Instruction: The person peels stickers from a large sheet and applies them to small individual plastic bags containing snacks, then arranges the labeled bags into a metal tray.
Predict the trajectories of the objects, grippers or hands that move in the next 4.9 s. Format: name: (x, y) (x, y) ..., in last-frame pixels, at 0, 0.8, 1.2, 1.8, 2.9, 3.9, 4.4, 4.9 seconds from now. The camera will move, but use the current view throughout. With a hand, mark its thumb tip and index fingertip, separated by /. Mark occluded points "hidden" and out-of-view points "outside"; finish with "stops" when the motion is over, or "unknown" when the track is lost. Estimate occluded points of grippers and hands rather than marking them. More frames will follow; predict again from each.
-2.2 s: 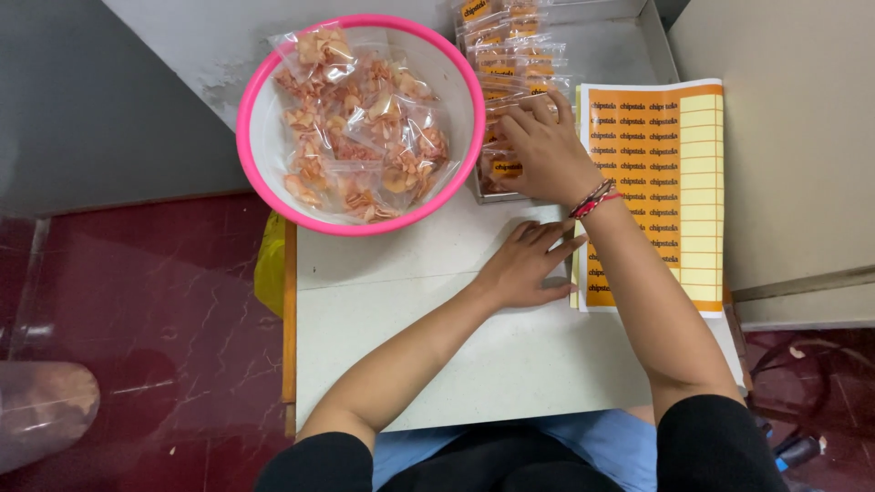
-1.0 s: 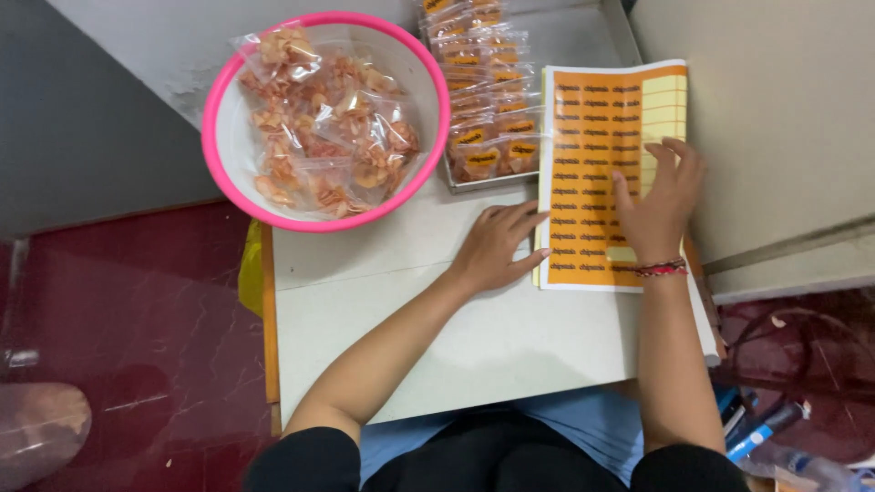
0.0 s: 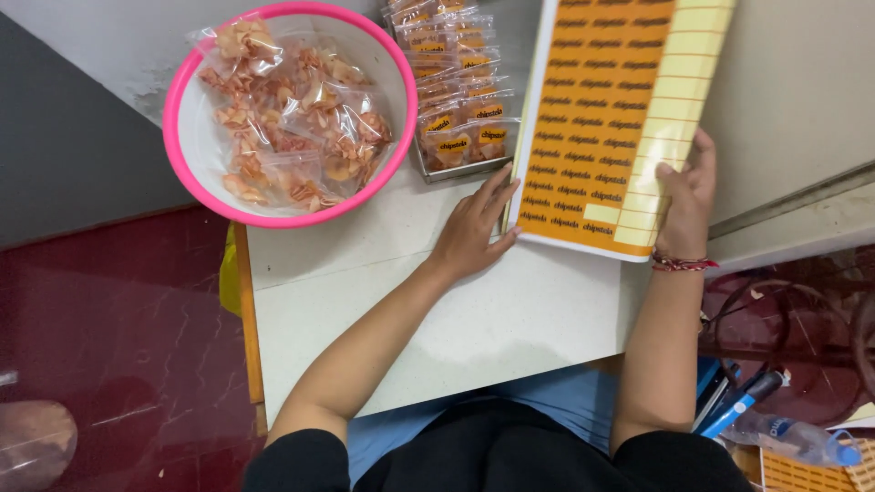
large orange and yellow sticker sheet: (610, 120) (618, 114) (625, 95) (608, 100) (598, 102) stops
left hand: (517, 228)/(521, 183) (554, 250)/(565, 205) (594, 227)/(587, 163) (591, 222)/(579, 161) (573, 209)/(580, 172) (571, 205)/(576, 179) stops
right hand: (660, 164)/(690, 129) (660, 157)/(676, 141) (653, 151)/(660, 135) (589, 186)/(599, 153) (578, 199)/(574, 180) (572, 205)/(563, 190) stops

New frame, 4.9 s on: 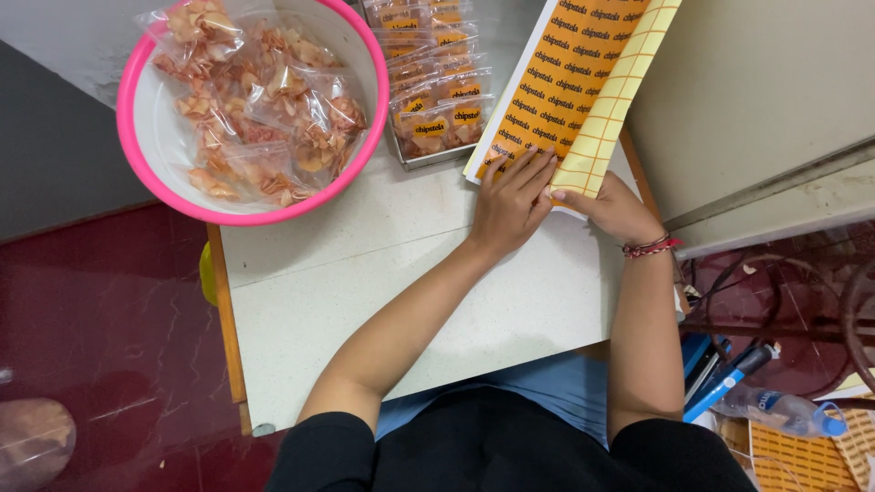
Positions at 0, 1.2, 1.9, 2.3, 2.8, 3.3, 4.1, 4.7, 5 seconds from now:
large orange and yellow sticker sheet: (580, 82) (576, 85) (569, 75) (568, 68) (568, 69) (563, 65) (553, 82) stops
small orange chipstela sticker: hidden hidden (528, 167) (529, 163) (533, 167) (558, 168) (317, 134) (177, 134) (179, 115)
small clear bag of chips: hidden hidden hidden hidden hidden hidden hidden (201, 137) (177, 133)
left hand: (548, 188)/(555, 161) (546, 185)/(540, 195) (520, 168)/(520, 179) (517, 162)/(518, 173) (525, 166)/(522, 171) (524, 175)/(525, 175) (474, 206)/(477, 205) (454, 202)/(452, 207) (470, 204)/(465, 211)
right hand: (550, 194)/(541, 180) (551, 193)/(545, 171) (575, 173)/(637, 101) (541, 168)/(553, 159) (529, 170)/(535, 173) (565, 148)/(567, 151) (317, 135)/(324, 132) (180, 126)/(201, 115) (188, 101)/(185, 111)

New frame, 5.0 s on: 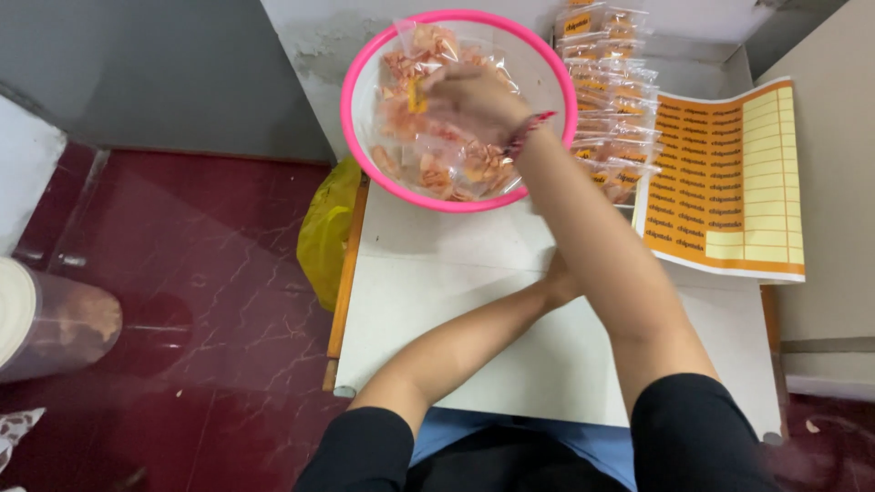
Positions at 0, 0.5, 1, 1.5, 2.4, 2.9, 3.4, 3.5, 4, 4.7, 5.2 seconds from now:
small orange chipstela sticker: (416, 96) (613, 251) (648, 288) (681, 245) (627, 219) stops
small clear bag of chips: (406, 109) (586, 193) (611, 234) (606, 234) (618, 227) stops
left hand: (601, 254)/(591, 259) (585, 201)/(604, 229) (617, 222)/(652, 218) (603, 226)/(620, 204) (615, 230)/(597, 202) (617, 228)/(609, 212) (617, 223)/(610, 212) (616, 222)/(609, 211) (616, 225)/(614, 215) (617, 220)/(618, 207) (610, 221)/(610, 209)
right hand: (426, 87)/(424, 95) (613, 246)/(616, 241) (650, 278)/(650, 277) (691, 240)/(694, 239) (651, 230)/(645, 225) (643, 233)/(640, 222) (643, 232)/(639, 221) (642, 233)/(639, 222) (642, 232)/(639, 221) (642, 233)/(639, 221) (636, 241)/(631, 225)

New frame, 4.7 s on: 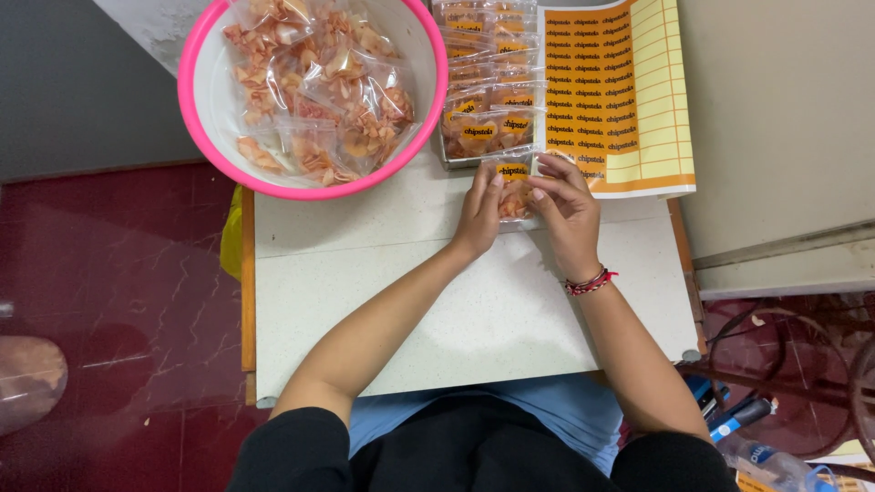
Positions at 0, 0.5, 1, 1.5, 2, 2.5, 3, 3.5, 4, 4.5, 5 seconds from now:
left hand: (504, 179)/(511, 163) (504, 179)/(509, 164) (502, 182)/(510, 171) (503, 181)/(510, 167) (497, 182)/(508, 169) (501, 179)/(509, 163) (506, 182)/(522, 174) (523, 194)/(520, 182) (519, 192)/(518, 180) stops
right hand: (532, 188)/(527, 176) (525, 199)/(513, 184) (532, 193)/(522, 179) (527, 195)/(514, 188) (536, 190)/(522, 183) (540, 184)/(527, 178) (542, 184)/(530, 174) (531, 192)/(515, 183) (540, 188)/(523, 175) (544, 184)/(531, 167) (547, 184)/(535, 175)

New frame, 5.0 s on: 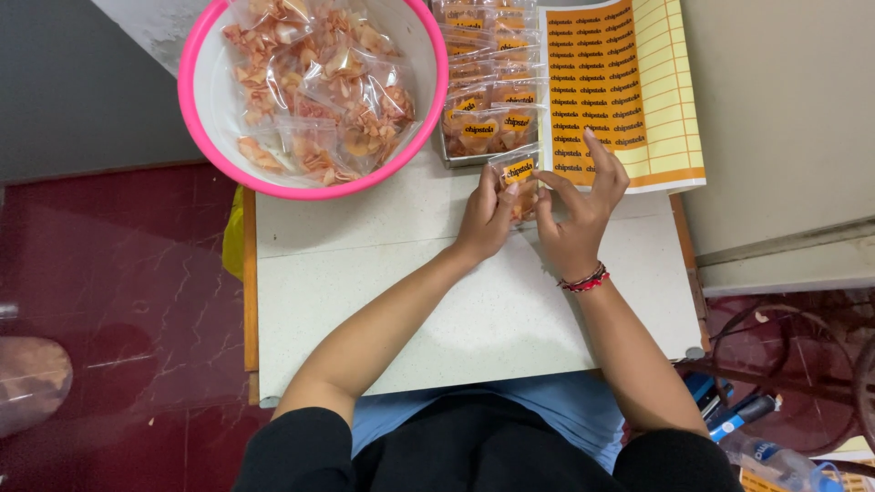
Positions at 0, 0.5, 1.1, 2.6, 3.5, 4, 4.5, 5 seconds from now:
left hand: (515, 188)/(517, 185) (520, 188)/(519, 190) (526, 190)/(519, 191) (532, 196)/(523, 190) (532, 193)/(522, 184) (530, 193)/(524, 188) stops
right hand: (548, 183)/(535, 174) (545, 183)/(535, 176) (539, 185)/(528, 177) (534, 193)/(520, 191) (536, 191)/(528, 190) (537, 189)/(531, 180) stops

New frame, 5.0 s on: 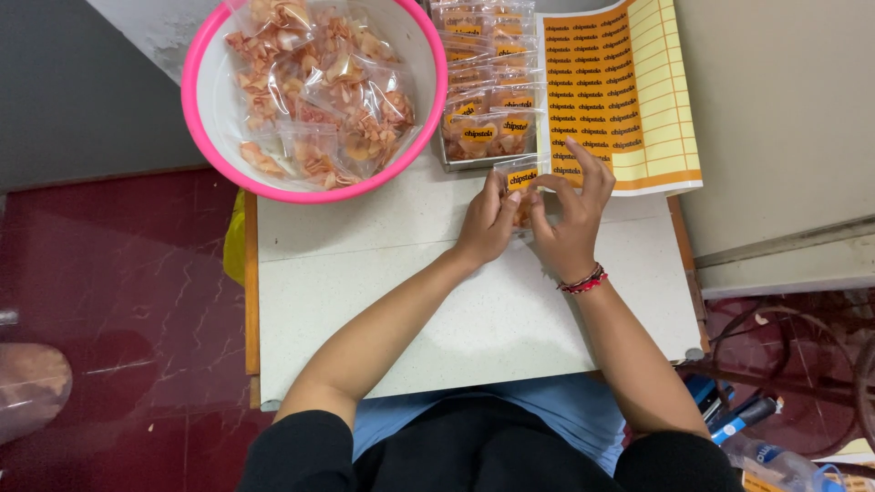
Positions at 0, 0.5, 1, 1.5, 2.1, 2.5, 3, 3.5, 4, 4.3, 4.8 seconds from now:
small orange chipstela sticker: (522, 179) (523, 181) (523, 179) (525, 179) (521, 174) (516, 175) (528, 187) (545, 182) (555, 176) (555, 175) (581, 159)
small clear bag of chips: (522, 194) (523, 196) (523, 196) (522, 194) (519, 189) (515, 191) (528, 200) (539, 195) (548, 189) (547, 186) (567, 168)
left hand: (521, 194)/(521, 192) (521, 195)/(522, 191) (522, 195)/(522, 191) (525, 200)/(521, 194) (518, 200)/(519, 190) (511, 193)/(515, 193) (520, 212)/(521, 198) (527, 202)/(521, 194) (537, 195)/(533, 182) (527, 183)/(524, 171) (498, 171)/(505, 168)
right hand: (538, 188)/(533, 186) (541, 189)/(537, 187) (541, 188)/(539, 182) (531, 195)/(517, 188) (527, 199)/(513, 192) (525, 198)/(515, 193) (541, 189)/(561, 157) (547, 189)/(556, 182) (562, 181)/(573, 182) (551, 185)/(562, 179) (563, 182)/(575, 181)

